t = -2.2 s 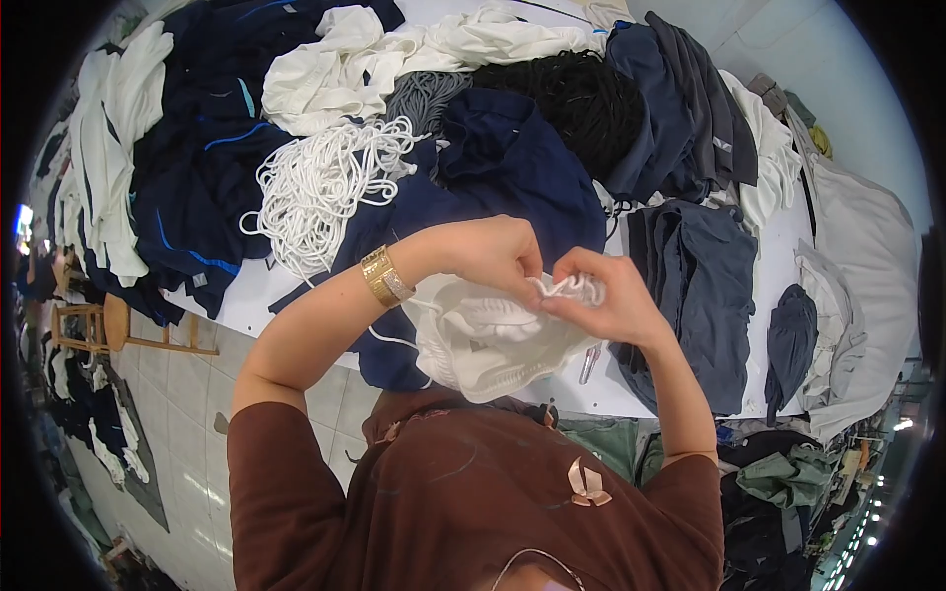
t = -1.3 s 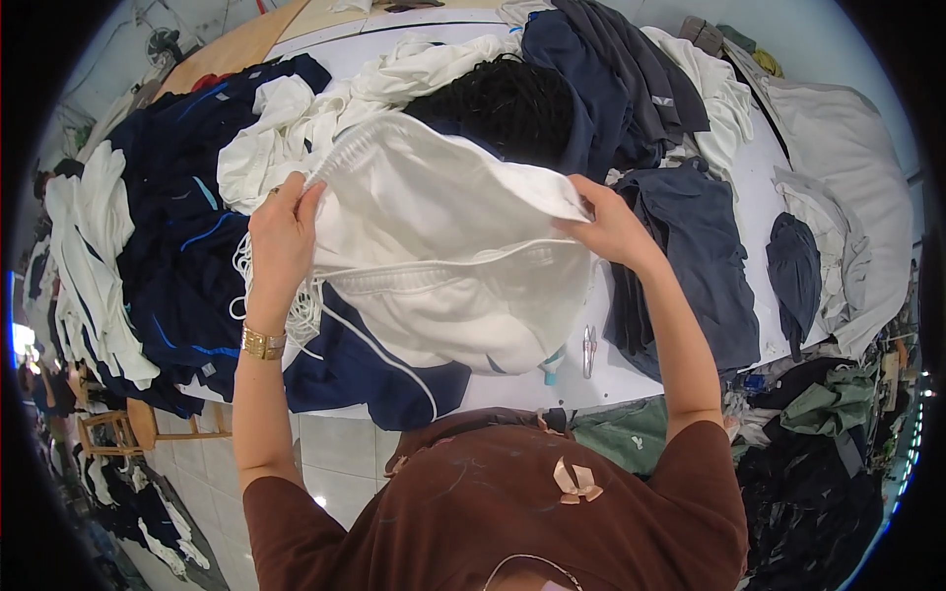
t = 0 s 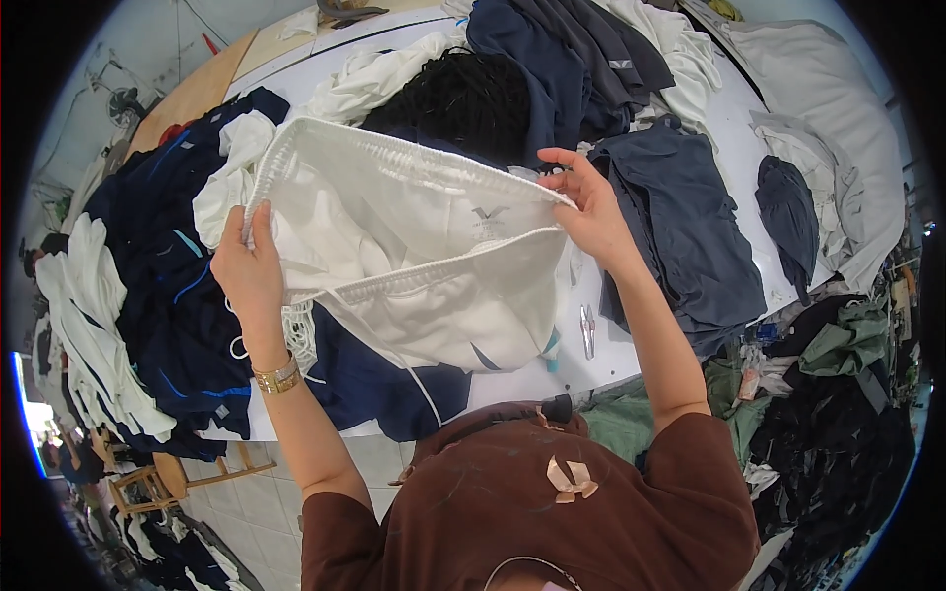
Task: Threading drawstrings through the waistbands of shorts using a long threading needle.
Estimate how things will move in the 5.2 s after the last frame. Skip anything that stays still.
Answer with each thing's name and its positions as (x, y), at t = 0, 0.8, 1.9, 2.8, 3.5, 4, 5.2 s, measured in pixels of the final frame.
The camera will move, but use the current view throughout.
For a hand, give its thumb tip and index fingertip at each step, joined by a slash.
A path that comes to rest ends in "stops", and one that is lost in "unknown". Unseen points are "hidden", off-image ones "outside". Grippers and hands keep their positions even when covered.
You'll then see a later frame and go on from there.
white shorts: (421, 251) (485, 302) (477, 312) (479, 314) (372, 293) (436, 293) (472, 316)
long metal threading needle: hidden hidden hidden hidden (212, 304) (210, 323) (230, 259)
white drawstring: (421, 387) (417, 395) (423, 391) (425, 399) (342, 388) (374, 386) (388, 409)
left hand: (259, 202)/(248, 215) (457, 302)/(451, 287) (412, 284)/(426, 281) (434, 301)/(449, 290) (196, 305)/(216, 284) (163, 347)/(172, 339) (177, 257)/(210, 246)
right hand: (557, 216)/(539, 157) (528, 240)/(547, 223) (531, 254)/(537, 238) (522, 281)/(520, 260) (495, 179)/(447, 133) (567, 194)/(549, 177) (391, 275)/(359, 200)

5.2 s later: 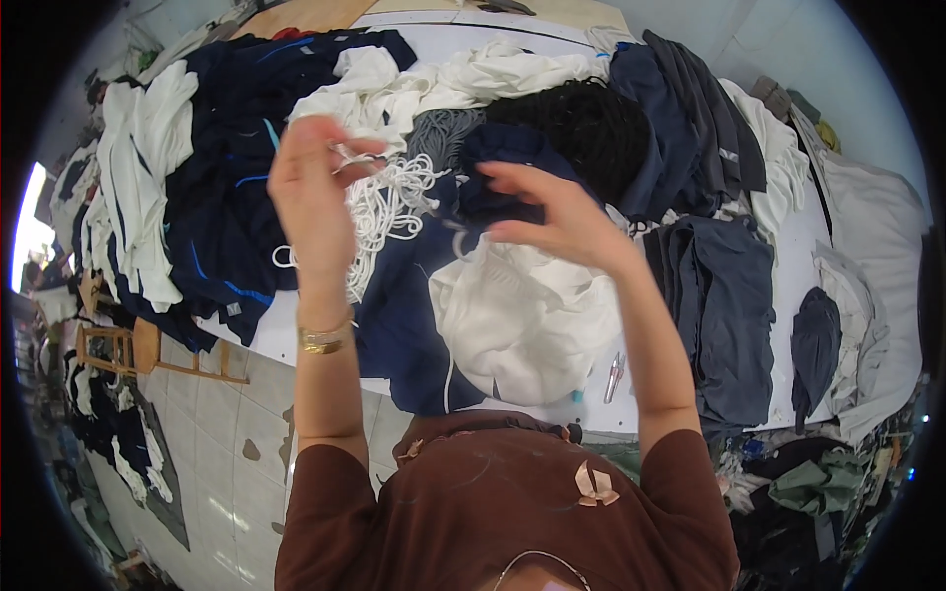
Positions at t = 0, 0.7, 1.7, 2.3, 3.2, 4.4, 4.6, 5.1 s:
white shorts: (525, 322) (525, 322) (525, 317) (556, 274) (483, 218) (477, 270) (481, 276) (501, 274)
long metal threading needle: (359, 160) (645, 160) (550, 192) (518, 90) (625, 145) (554, 194) (460, 196) (428, 303)
white drawstring: (449, 369) (462, 369) (462, 372) (472, 375) (447, 348) (408, 167) (401, 171) (431, 232)
left hand: (305, 129)/(343, 138) (540, 210)/(538, 209) (474, 202)/(479, 196) (499, 207)/(483, 158) (318, 88)/(305, 87) (396, 183)/(391, 167) (392, 209)/(376, 182) (433, 243)/(420, 254)
right hand: (499, 249)/(493, 170) (617, 169)/(619, 146) (564, 236)/(562, 215) (552, 135)/(551, 118) (638, 185)/(645, 170) (534, 225)/(542, 213) (442, 229)/(447, 217) (438, 321)/(443, 311)

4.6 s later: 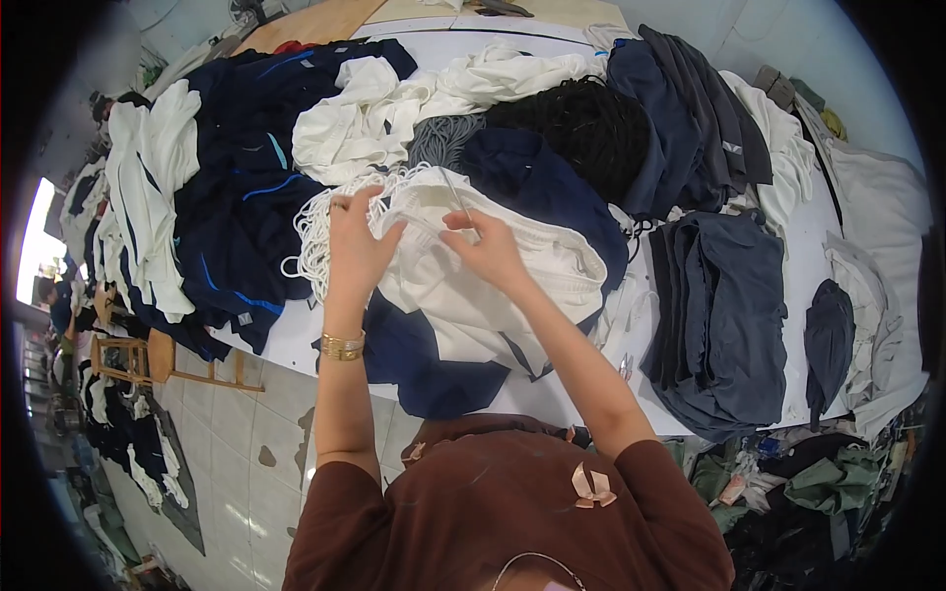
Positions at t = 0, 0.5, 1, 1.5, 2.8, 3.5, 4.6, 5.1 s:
white shorts: (480, 281) (500, 278) (494, 283) (470, 286) hidden (134, 208) stops
long metal threading needle: (460, 202) (430, 309) (497, 319) hidden hidden (409, 275) hidden (597, 285)
white drawstring: (399, 180) (429, 239) hidden hidden hidden hidden hidden hidden
white drawstring: hidden hidden hidden hidden hidden (356, 290) (519, 345) (527, 331)
left hand: (392, 218)/(375, 192) (431, 250)/(420, 261) (472, 241)/(454, 228) (424, 186)/(416, 172) unknown
right hand: (442, 235)/(448, 224) (441, 327)/(446, 316) (503, 339)/(507, 307) (584, 340)/(610, 295) (564, 307)/(568, 305) (400, 295)/(393, 302) (723, 260)/(718, 242) (591, 273)/(576, 285)

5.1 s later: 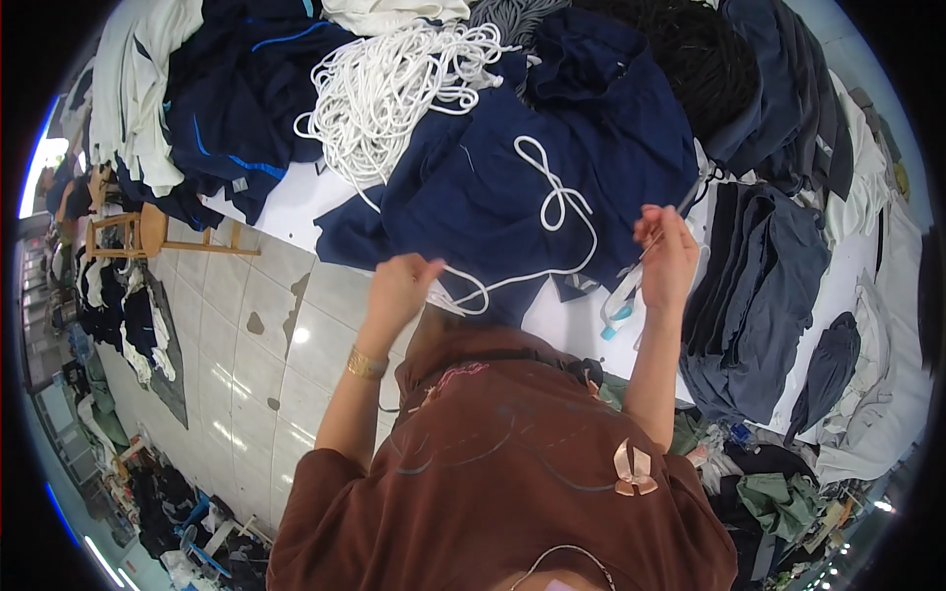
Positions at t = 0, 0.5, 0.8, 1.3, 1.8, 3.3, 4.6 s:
long metal threading needle: (668, 225) (658, 242) (627, 220) (641, 228) (630, 225) (649, 227) (598, 202)
white drawstring: (569, 244) (568, 238) (550, 236) (567, 228) (557, 237) (550, 238) (527, 241)
left hand: (437, 266)/(425, 280) (407, 256)/(404, 264) (393, 242)/(392, 236) (430, 304)/(425, 305) (478, 305)/(470, 295) (511, 216)/(521, 205) (511, 209)/(514, 194)
right hand: (666, 209)/(645, 215) (664, 232)/(636, 230) (627, 213)/(596, 208) (644, 221)/(616, 217) (624, 217)/(598, 216) (645, 218)/(620, 212) (557, 199)/(567, 177)

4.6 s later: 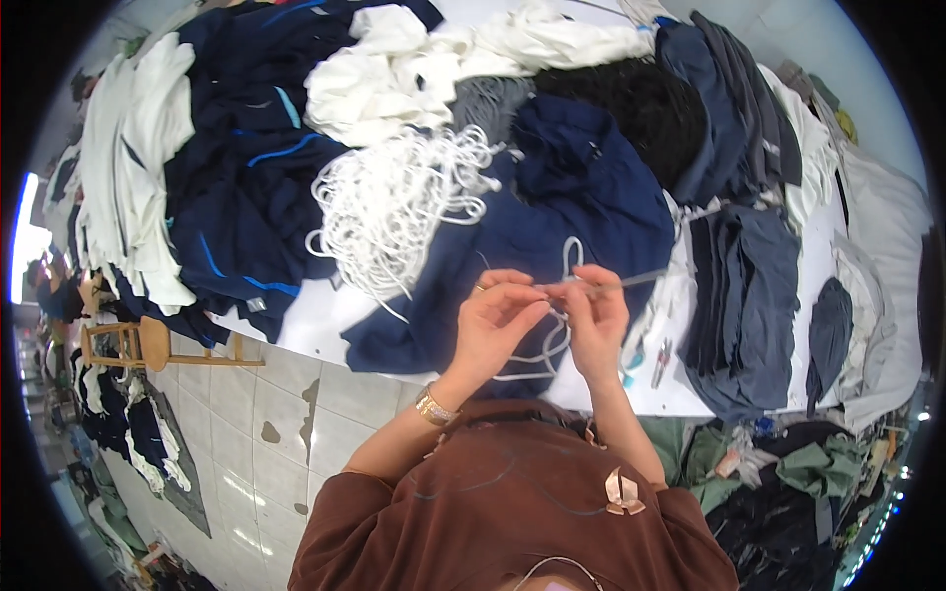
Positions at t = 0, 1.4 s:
long metal threading needle: (606, 282) (681, 150)
white drawstring: (556, 328) (562, 309)
white shorts: (377, 81) outside
left hand: (537, 303)/(537, 290) outside
right hand: (573, 287)/(577, 266) (620, 174)/(641, 171)

